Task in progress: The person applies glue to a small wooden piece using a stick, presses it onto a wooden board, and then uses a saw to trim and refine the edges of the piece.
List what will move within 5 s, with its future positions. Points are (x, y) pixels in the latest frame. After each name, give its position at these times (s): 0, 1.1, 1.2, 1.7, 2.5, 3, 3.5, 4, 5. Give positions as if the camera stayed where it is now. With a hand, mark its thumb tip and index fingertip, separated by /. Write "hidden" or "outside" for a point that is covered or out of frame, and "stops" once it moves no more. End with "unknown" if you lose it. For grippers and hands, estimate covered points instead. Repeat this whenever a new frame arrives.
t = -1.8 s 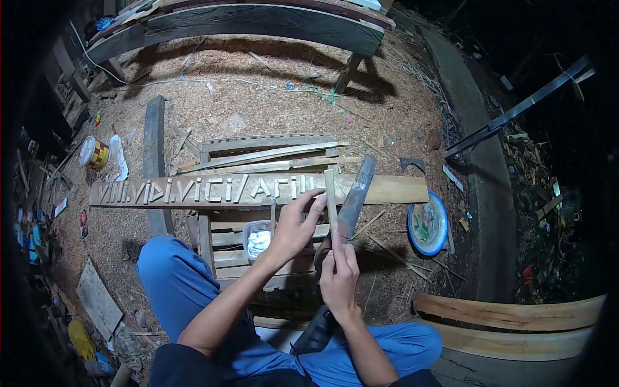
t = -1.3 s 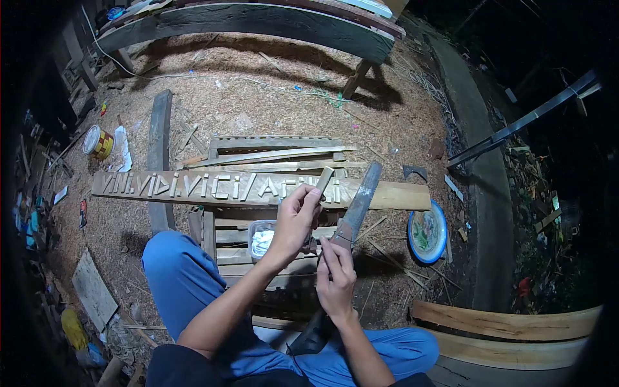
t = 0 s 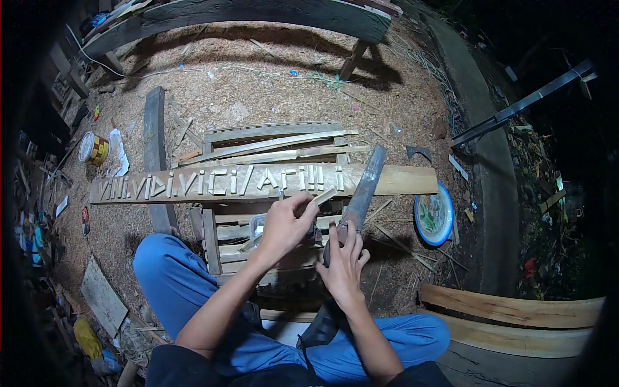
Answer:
hand saw with dark handle: (361, 196) (367, 197) (376, 193) (368, 130) (297, 128) (286, 121) (296, 123) (292, 135) (367, 165)
thin wooden strip: (309, 205) (315, 204) (317, 199) (313, 178) (296, 168) (291, 153) (289, 154) (297, 163) (274, 157)
left hand: (314, 201)/(311, 200) (321, 201)/(318, 198) (321, 200)/(318, 196) (323, 170)/(320, 172) (316, 164)/(317, 154) (308, 149)/(307, 143) (304, 146)/(305, 138) (308, 158)/(307, 148) (279, 147)/(286, 161)
right hand: (319, 263)/(334, 221) (328, 247)/(377, 208) (334, 244)/(385, 206) (360, 251)/(387, 175) (369, 226)/(367, 174) (363, 216)/(360, 160) (341, 193)/(351, 161) (344, 201)/(356, 171) (403, 216)/(406, 209)

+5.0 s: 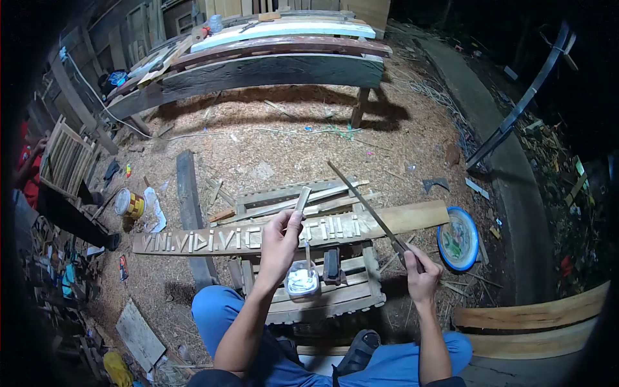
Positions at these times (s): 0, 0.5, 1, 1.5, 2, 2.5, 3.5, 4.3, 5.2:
hand saw with dark handle: (372, 213) (349, 215) (320, 216) (348, 206) (326, 216) (326, 207) (338, 228) (338, 219) (336, 214)
thin wooden strip: (295, 218) (312, 222) (327, 232) (334, 229) (329, 228) (328, 226) (287, 199) (322, 218) (319, 209)
left hand: (297, 210)/(304, 219) (317, 216)/(322, 223) (331, 229)/(330, 222) (340, 226)/(345, 227) (335, 226)/(335, 230) (329, 227)/(334, 217) (288, 198)/(296, 203) (323, 217)/(325, 220) (319, 209)/(323, 210)
right hand: (405, 251)/(410, 244) (389, 251)/(397, 239) (367, 259)/(380, 242) (386, 248)/(392, 238) (373, 260)/(385, 243) (365, 249)/(376, 234) (376, 264)/(384, 250) (377, 255)/(384, 246) (368, 250)/(377, 241)

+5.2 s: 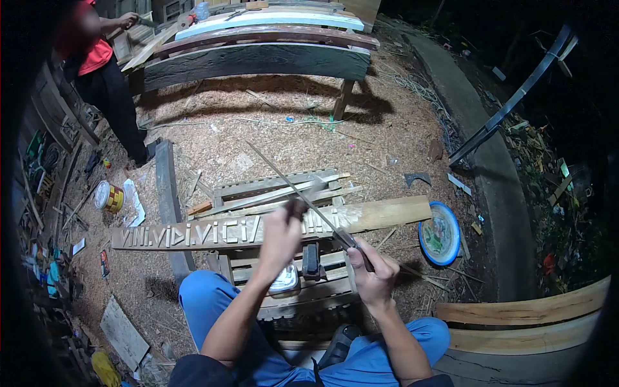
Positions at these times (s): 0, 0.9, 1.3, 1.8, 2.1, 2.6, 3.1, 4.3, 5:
hand saw with dark handle: (315, 209) (316, 217) (313, 216) (312, 217) (315, 218) (314, 218) (309, 219) (401, 281) (381, 280)
thin wooden strip: (297, 203) (289, 202) (280, 198) (280, 202) (288, 208) (301, 215) (293, 212) (350, 274) (327, 273)
left hand: (298, 204)/(302, 204) (290, 201)/(292, 207) (279, 198)/(282, 200) (278, 198)/(281, 202) (288, 206)/(291, 209) (294, 219)/(298, 215) (290, 212)/(292, 214) (358, 274)/(361, 267) (349, 277)/(357, 271)
right hand: (349, 247)/(358, 237) (352, 253)/(361, 242) (353, 255)/(361, 244) (350, 255)/(359, 243) (350, 255)/(359, 244) (352, 257)/(361, 245) (349, 259)/(359, 247) (403, 293)/(413, 279) (388, 296)/(391, 287)

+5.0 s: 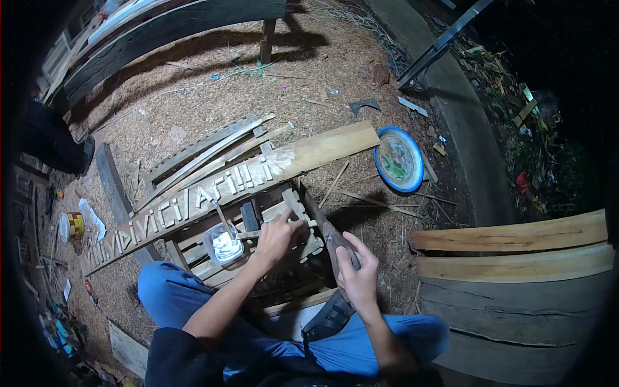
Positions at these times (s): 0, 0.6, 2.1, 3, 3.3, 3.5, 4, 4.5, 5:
hand saw with dark handle: (327, 229) (318, 233) (316, 228) (317, 227) (316, 227) (319, 227) (328, 239) (322, 231) (368, 230)
thin wooden strip: (271, 231) (274, 232) (270, 232) (270, 232) (269, 233) (270, 233) (271, 235) (272, 235) (296, 223)
left hand: (296, 230)/(303, 220) (294, 231)/(308, 219) (297, 234)/(307, 219) (301, 232)/(308, 220) (300, 230)/(308, 218) (301, 232)/(308, 220) (303, 231)/(307, 220) (302, 232)/(308, 220) (305, 212)/(304, 205)
right hand: (338, 247)/(341, 234) (324, 261)/(332, 246) (327, 245)/(331, 236) (335, 241)/(333, 233) (332, 242)/(331, 238) (336, 238)/(332, 232) (348, 251)/(341, 248) (337, 237)/(333, 234) (365, 231)/(367, 213)

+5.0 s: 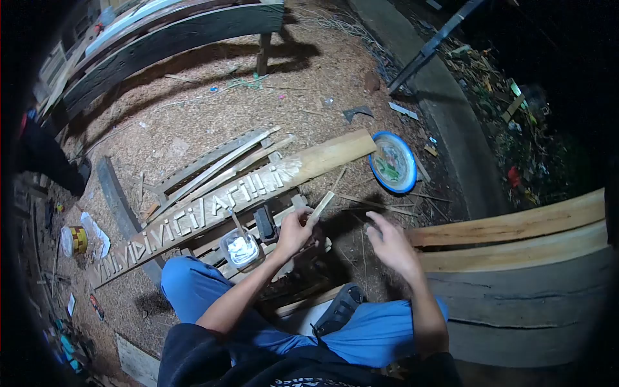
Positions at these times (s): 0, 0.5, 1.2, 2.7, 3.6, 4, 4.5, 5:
hand saw with dark handle: (373, 225) (351, 222) (342, 218) (347, 222) (352, 217) (349, 233) (339, 229) (337, 228)
thin wooden strip: (308, 224) (294, 218) (295, 212) (297, 214) (305, 225) (296, 232) (290, 237) (291, 237)
left hand: (315, 214)/(313, 208) (290, 198)/(291, 203) (286, 190)/(292, 200) (306, 197)/(305, 214) (317, 221)/(306, 213) (319, 221)/(308, 215) (307, 233)/(314, 217) (312, 235)/(320, 219)
right hand: (371, 226)/(371, 211) (349, 223)/(348, 209) (342, 218)/(340, 206) (346, 220)/(345, 209) (369, 226)/(367, 214) (360, 242)/(358, 226) (349, 245)/(345, 235) (342, 239)/(343, 224)

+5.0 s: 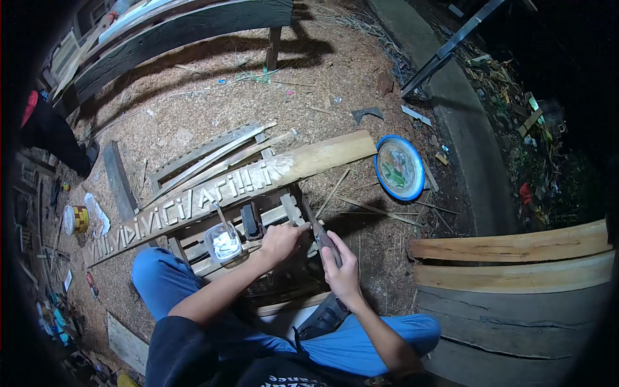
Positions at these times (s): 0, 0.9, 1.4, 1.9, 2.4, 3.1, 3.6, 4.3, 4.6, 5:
hand saw with dark handle: (320, 233) (325, 245) (317, 241) (325, 244) (321, 235) (329, 238) (324, 238) (323, 233) stops
right hand: (324, 246)/(328, 230) (334, 262)/(334, 247) (327, 258)/(329, 244) (341, 252)/(335, 247) (330, 241)/(328, 229) (342, 249)/(347, 229) (337, 252)/(338, 238) (334, 242)/(331, 233) (332, 238)/(329, 228) (331, 238)/(326, 233)

